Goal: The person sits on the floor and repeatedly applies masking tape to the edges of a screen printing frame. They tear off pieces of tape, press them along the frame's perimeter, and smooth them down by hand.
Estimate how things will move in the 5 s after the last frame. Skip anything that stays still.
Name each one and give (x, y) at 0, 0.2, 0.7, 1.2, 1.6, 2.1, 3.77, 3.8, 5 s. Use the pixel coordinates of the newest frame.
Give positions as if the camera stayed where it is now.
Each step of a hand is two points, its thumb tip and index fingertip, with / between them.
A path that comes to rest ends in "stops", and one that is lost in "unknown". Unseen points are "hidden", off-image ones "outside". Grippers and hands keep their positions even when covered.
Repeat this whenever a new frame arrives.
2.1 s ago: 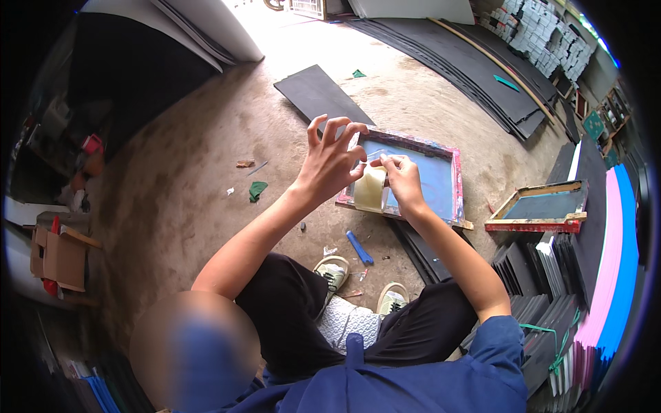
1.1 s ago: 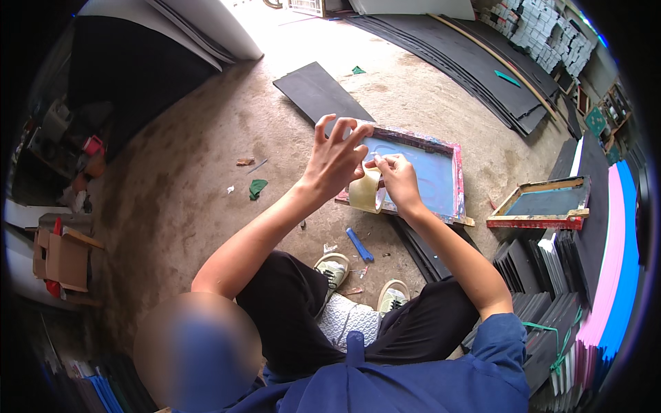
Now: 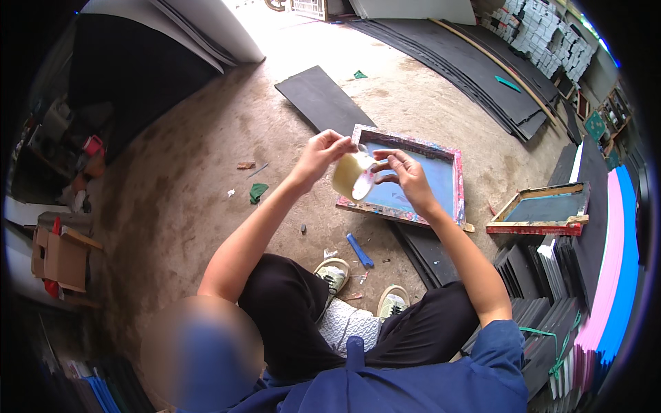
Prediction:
roll of clear tape: (353, 176) (337, 177) (362, 183) (356, 178) (363, 184) (362, 190) (347, 188) (348, 188) (393, 208)
left hand: (349, 139)/(349, 145) (344, 140)/(341, 145) (363, 144)/(358, 150) (355, 139)/(352, 145) (367, 146)/(361, 148) (367, 150)/(361, 154) (345, 145)/(342, 151) (348, 147)/(345, 153) (396, 178)/(392, 183)
right hand: (389, 156)/(377, 156) (389, 156)/(386, 149) (372, 162)/(386, 159) (391, 153)/(388, 155) (373, 160)/(381, 164) (377, 168)/(377, 170) (403, 171)/(407, 167) (409, 176)/(412, 172) (451, 236)/(448, 236)

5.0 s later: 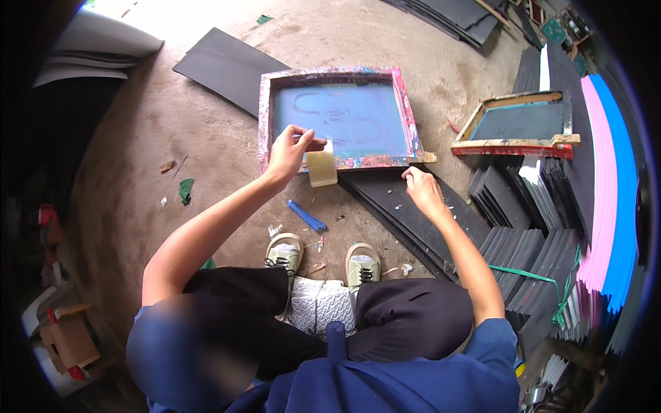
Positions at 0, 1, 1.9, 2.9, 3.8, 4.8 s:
roll of clear tape: (321, 166) (331, 121) (334, 158) (213, 164) (227, 170) (233, 176)
strip of clear tape: hidden hidden hidden (329, 145) (335, 165) (334, 166)
left hand: (313, 128)/(311, 135) (303, 105)/(302, 101) (344, 168)/(327, 148) (239, 160)/(222, 156) (249, 165)/(227, 165) (250, 160)/(236, 168)
right hand: (408, 175)/(405, 175) (341, 89)/(338, 107) (358, 144)/(366, 139) (445, 126)/(449, 137) (411, 159)/(415, 160) (414, 163)/(433, 165)

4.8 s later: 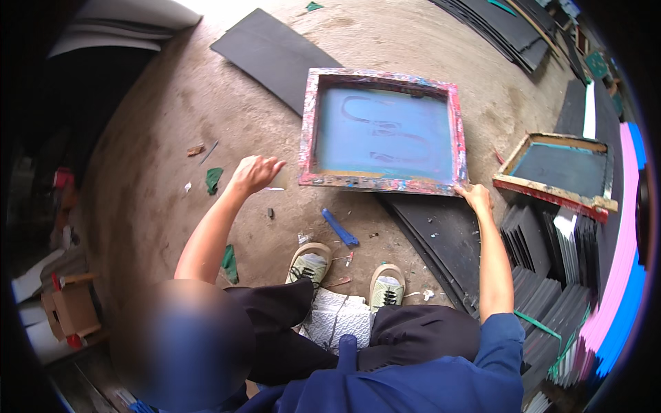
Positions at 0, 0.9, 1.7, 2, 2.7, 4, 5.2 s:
roll of clear tape: (263, 180) (285, 183) (285, 185) (285, 185) (275, 183) (284, 180) (279, 184)
blue utility knife: (340, 228) (326, 220) (310, 213) (311, 210) (342, 184) (321, 237) (313, 209)
left hand: (283, 165)/(267, 171) (299, 178)/(279, 176) (300, 177)/(280, 177) (300, 177)/(280, 177) (287, 170)/(281, 172) (295, 171)/(282, 172) (291, 174)/(279, 175)
right hand: (451, 189)/(468, 192) (329, 230)/(333, 215) (308, 191)/(319, 186) (310, 187)/(316, 184) (335, 177)/(344, 169) (309, 213)/(318, 208) (308, 185)/(317, 183)

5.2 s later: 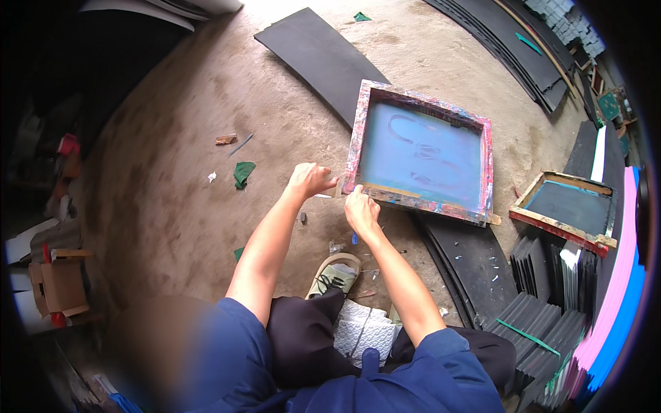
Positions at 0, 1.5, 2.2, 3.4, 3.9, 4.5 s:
roll of clear tape: (322, 188) (430, 194) (473, 251) stops
blue utility knife: (355, 219) (471, 225) (478, 276) stops
strip of clear tape: (413, 200) hidden (430, 206) (422, 213) (430, 207) (453, 191)
left hand: (336, 180)/(321, 179) (424, 206)/(431, 194) (436, 259)/(453, 252) (357, 199)/(360, 190) (356, 190)/(356, 185) (349, 165)/(362, 152)
right hand: (351, 194)/(360, 194) (463, 213)/(471, 202) (485, 249)/(499, 239) (478, 220)/(481, 217) (500, 225)/(503, 224) (526, 215)/(529, 209)

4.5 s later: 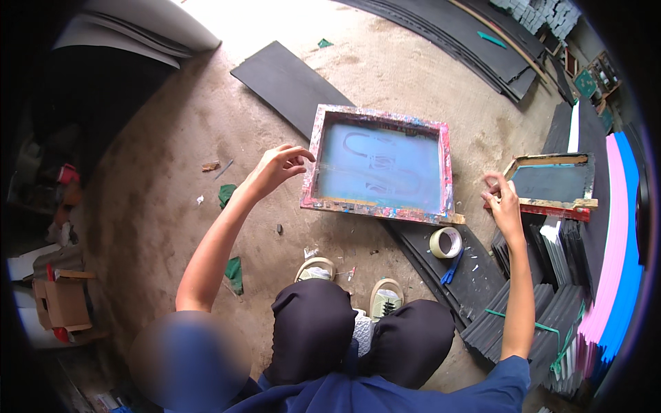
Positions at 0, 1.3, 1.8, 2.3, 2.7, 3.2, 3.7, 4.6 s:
strip of clear tape: (398, 181) (379, 205) (378, 206) (376, 208) (377, 209) (377, 209) (387, 207) (390, 207)
left hand: (303, 171)/(312, 159) (310, 199)/(309, 192) (312, 194)/(315, 188) (316, 192)/(316, 189) (317, 194)/(317, 192) (312, 196)/(315, 188) (400, 206)/(402, 196) (437, 206)/(427, 189)
right hand: (484, 193)/(486, 187) (442, 216)/(446, 213) (440, 215)/(442, 210) (439, 217)/(441, 213) (439, 217)/(441, 212) (441, 210)/(437, 202) (451, 196)/(456, 182) (452, 198)/(457, 183)

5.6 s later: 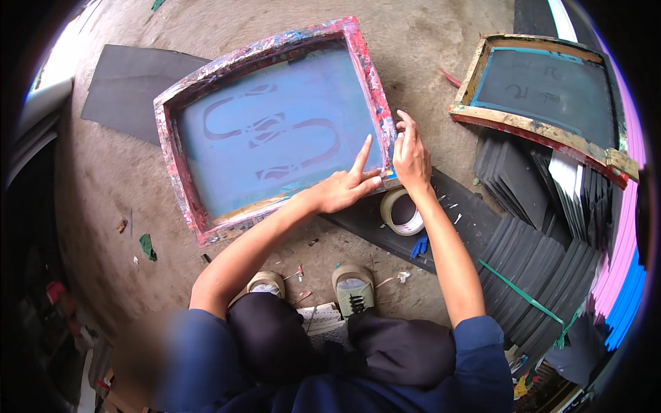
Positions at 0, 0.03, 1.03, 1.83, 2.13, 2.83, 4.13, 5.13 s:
strip of clear tape: (294, 196) (295, 196) (302, 190) (290, 196) (293, 193) (285, 200) (286, 196) (290, 182)
left hand: (378, 181)/(365, 138) (378, 183)/(365, 139) (253, 188)/(251, 167) (197, 195)/(186, 184) (191, 197)/(189, 184) (197, 194)/(195, 181) (201, 208)/(194, 194) (221, 224)/(219, 205)
right hand: (402, 137)/(404, 113) (402, 137)/(403, 113) (378, 152)/(385, 124) (281, 199)/(268, 168) (328, 185)/(320, 152) (252, 207)/(240, 180) (218, 230)/(222, 224) (362, 181)/(353, 168)

